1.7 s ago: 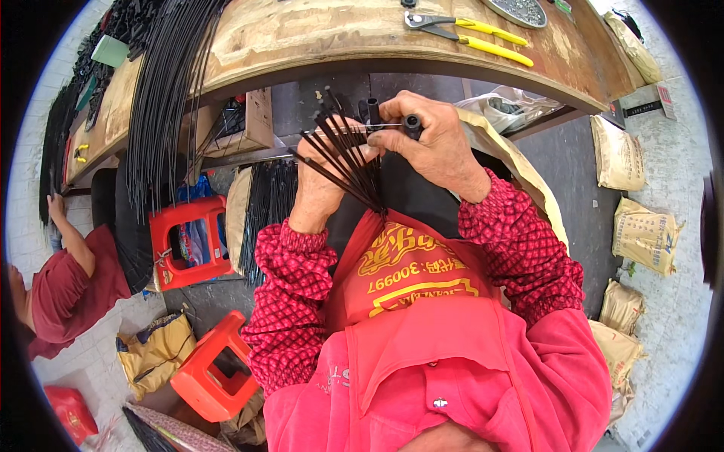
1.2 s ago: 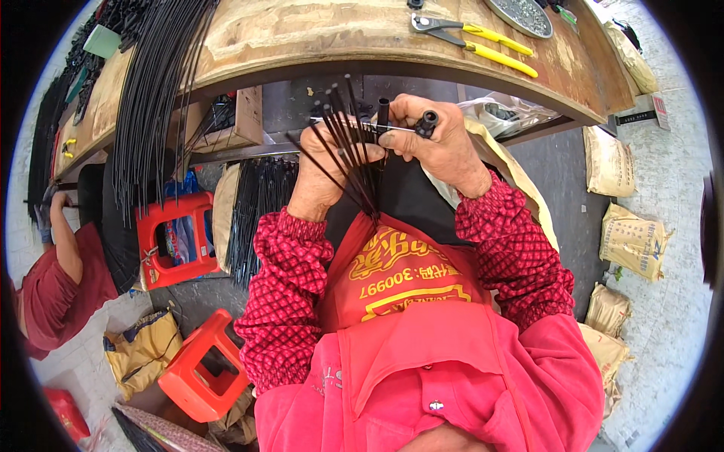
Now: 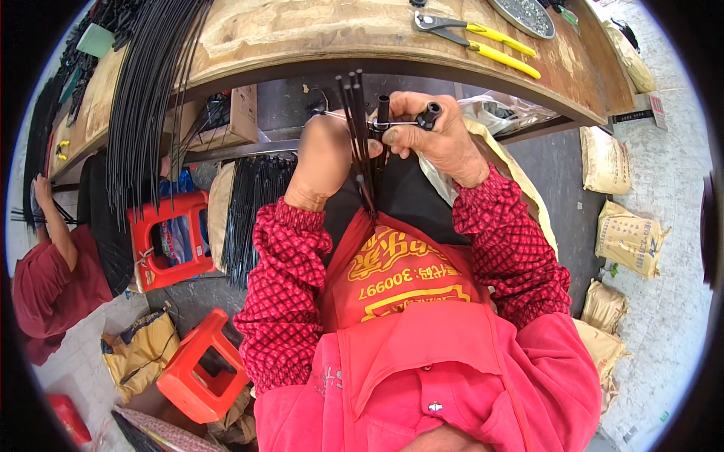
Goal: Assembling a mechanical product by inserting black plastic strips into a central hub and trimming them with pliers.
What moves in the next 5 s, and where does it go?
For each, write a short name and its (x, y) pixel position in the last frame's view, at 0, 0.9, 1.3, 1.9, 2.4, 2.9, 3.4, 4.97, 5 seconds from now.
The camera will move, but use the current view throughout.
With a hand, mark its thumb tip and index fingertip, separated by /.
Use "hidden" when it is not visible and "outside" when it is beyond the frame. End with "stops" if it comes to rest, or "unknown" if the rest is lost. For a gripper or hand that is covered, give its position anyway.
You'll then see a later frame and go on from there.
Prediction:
black rib bundle with wired hub: (364, 149) (359, 153) (366, 151) (333, 160) (335, 159) (335, 159) (328, 162) stops
black plastic runner tube: (429, 115) (426, 118) (427, 116) (417, 56) (371, 48) (355, 55) (343, 77) (354, 84) (356, 84)
left hand: (381, 146)/(376, 132) (372, 142)/(369, 135) (380, 136)/(383, 110) (353, 132)/(361, 108) (361, 133)/(371, 115) (362, 128)/(368, 110) (354, 125)/(365, 111) (359, 133)/(369, 120) (360, 134)/(369, 122)
right hand: (382, 133)/(379, 121) (383, 139)/(377, 127) (387, 127)/(381, 110) (411, 35)/(383, 44) (357, 35)/(336, 43) (334, 49)/(325, 60) (338, 55)/(317, 50) (353, 84)/(335, 67) (354, 85)/(335, 67)

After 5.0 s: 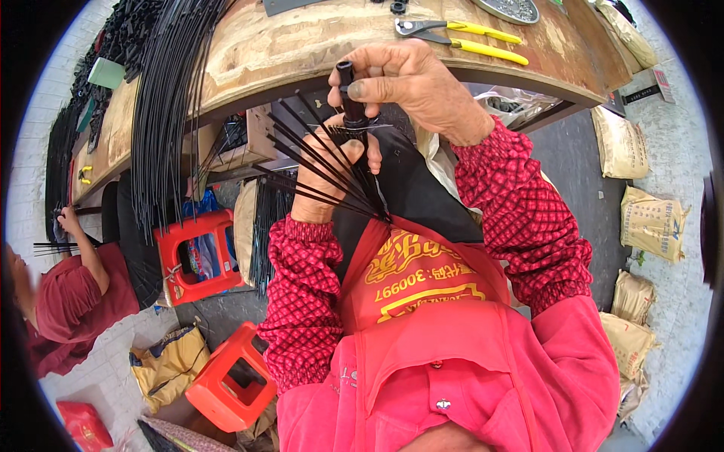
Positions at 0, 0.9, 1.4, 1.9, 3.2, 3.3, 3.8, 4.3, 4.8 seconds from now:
black rib bundle with wired hub: (339, 169) (342, 177) (410, 160) (405, 168) (444, 160) (439, 158) (429, 159) (437, 159) (435, 152)
black plastic runner tube: (351, 93) (357, 100) (408, 93) (422, 101) (443, 93) stops
left hand: (364, 138)/(372, 126) (371, 146)/(381, 132) (413, 140)/(405, 130) (404, 148)/(398, 140) (425, 145)/(413, 130) (417, 145)/(406, 132) (412, 136)/(405, 111) (421, 139)/(410, 134) (428, 138)/(410, 130)
right hand: (348, 93)/(331, 80) (375, 141)/(366, 116) (410, 140)/(401, 119) (416, 148)/(401, 125) (429, 136)/(452, 119) (425, 134)/(440, 121) (416, 148)/(418, 125) (416, 136)/(418, 106) (411, 131)/(416, 91)

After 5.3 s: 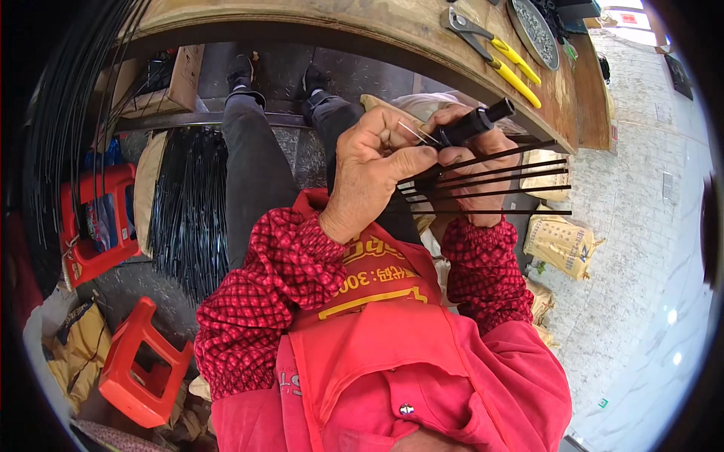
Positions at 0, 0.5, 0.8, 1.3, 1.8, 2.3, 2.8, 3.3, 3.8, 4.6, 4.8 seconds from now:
black rib bundle with wired hub: (447, 179) (432, 190) (445, 220) (426, 196) (408, 79) (242, 134) (193, 154) (206, 142) (212, 138) (259, 121) (249, 123)
black plastic runner tube: (475, 122) (477, 137) (501, 167) (491, 146) (352, 108) (252, 100) (178, 131) (191, 118) (202, 116) (232, 80) (218, 64)
left hand: (433, 152)/(414, 136) (428, 168)/(419, 133) (456, 181)/(437, 146) (433, 185)/(417, 147) (406, 122)/(367, 82) (242, 118)/(245, 100) (189, 158)/(226, 119) (238, 136)/(237, 99) (224, 149)/(238, 99) (258, 108)/(289, 92) (221, 97)/(285, 85)
right hand: (432, 153)/(440, 117) (433, 173)/(439, 129) (468, 212)/(465, 155) (440, 195)/(440, 148) (408, 61)/(404, 48) (283, 128)/(267, 108) (233, 148)/(240, 138) (258, 131)/(248, 129) (259, 141)/(262, 130) (506, 73)/(520, 65) (509, 73)/(521, 65)

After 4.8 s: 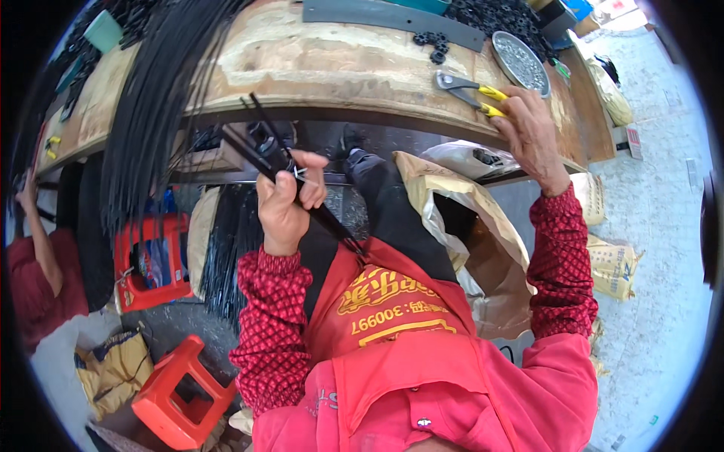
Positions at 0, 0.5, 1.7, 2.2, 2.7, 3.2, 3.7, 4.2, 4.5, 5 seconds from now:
black rib bundle with wired hub: (296, 190) (324, 201) (365, 199) (358, 186) (347, 179) (352, 181) (337, 174) (340, 184) (343, 186) (340, 190)
black plastic runner tube: (269, 147) (312, 152) (383, 158) (362, 147) (343, 151) (347, 153) (335, 143) (340, 153) (344, 159) (337, 167)
yellow-handled pliers: (481, 98) (429, 252) (431, 236) (418, 233) (406, 241) (412, 221) (390, 242) (399, 251) (401, 253) (389, 267)
left hand: (275, 173)/(320, 160) (303, 193)/(363, 187) (391, 206)/(403, 202) (364, 183)/(390, 181) (358, 193)/(375, 186) (359, 190)/(376, 182) (337, 184)/(366, 179) (341, 198)/(372, 192) (345, 202)/(373, 196) (342, 201)/(373, 198)
right hand: (498, 117)/(506, 107) (447, 279)/(413, 271) (429, 278)/(454, 232) (446, 258)/(442, 249) (433, 301)/(431, 258) (421, 257)/(450, 209) (408, 300)/(413, 264) (426, 261)/(405, 277) (427, 266)/(413, 288) (421, 279)/(383, 293)

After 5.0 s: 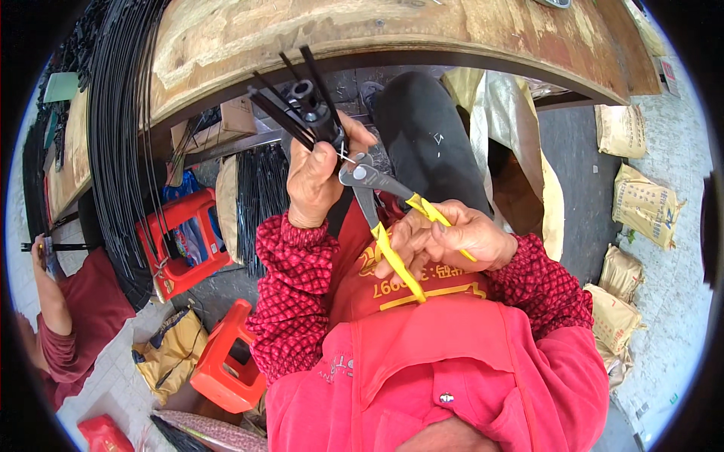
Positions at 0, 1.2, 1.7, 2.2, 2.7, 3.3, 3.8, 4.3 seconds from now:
black rib bundle with wired hub: (322, 136) (312, 151) (312, 153) (342, 151) (336, 161) (341, 159) (332, 170) (334, 165)
black plastic runner tube: (313, 111) (307, 133) (306, 135) (345, 134) (340, 148) (346, 145) (334, 157) (338, 149)
yellow-handled pliers: (396, 215) (385, 220) (393, 219) (438, 174) (423, 212) (433, 186) (416, 223) (425, 194)
left hand: (319, 150)/(371, 135) (302, 172)/(361, 150) (310, 175)/(355, 150) (365, 163)/(372, 149) (354, 183)/(375, 161) (356, 174)/(378, 156) (334, 190)/(371, 160) (356, 182)/(376, 162)
right hand: (435, 226)/(395, 245) (433, 232)/(378, 248) (438, 229)/(399, 249) (455, 210)/(462, 155) (451, 269)/(447, 228) (450, 225)/(463, 165) (459, 277)/(452, 237) (441, 236)/(457, 182)

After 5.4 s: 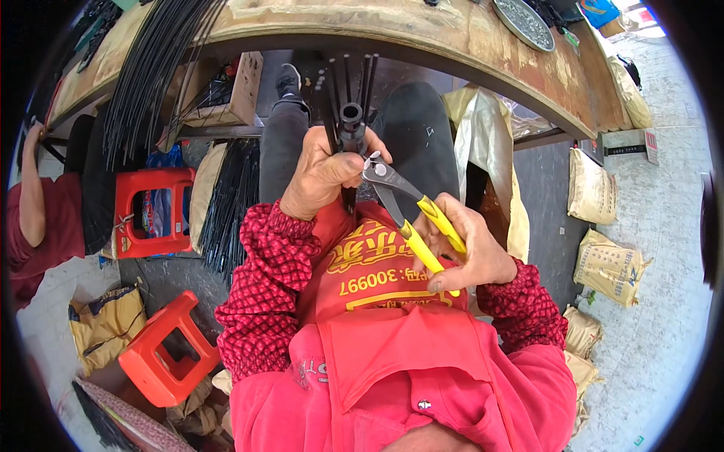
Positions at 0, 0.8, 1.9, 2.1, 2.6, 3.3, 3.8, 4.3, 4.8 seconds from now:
black rib bundle with wired hub: (347, 141) (327, 133) (303, 127) (333, 132) (371, 121) (332, 98) (294, 110) (337, 110) (332, 114)
black plastic runner tube: (352, 125) (331, 117) (297, 114) (330, 125) (382, 106) (333, 76) (292, 106) (339, 95) (339, 88)
yellow-handled pliers: (415, 216) (387, 206) (535, 10) (534, 11) (538, 17) (558, 20) (355, 70) (377, 67) (389, 76)
left hand: (362, 159)/(382, 156) (329, 151)/(364, 144) (287, 129)/(331, 123) (322, 136)/(357, 130) (368, 133)/(378, 121) (326, 113)/(343, 94) (292, 134)/(335, 107) (338, 141)/(346, 118) (332, 126)/(353, 106)
right hand: (424, 283)/(429, 226) (417, 225)/(396, 239) (542, 34)/(545, 27) (542, 33)/(544, 27) (548, 37)/(549, 31) (542, 37)/(538, 32) (343, 122)/(344, 113) (358, 110)/(349, 101) (368, 105)/(371, 93)

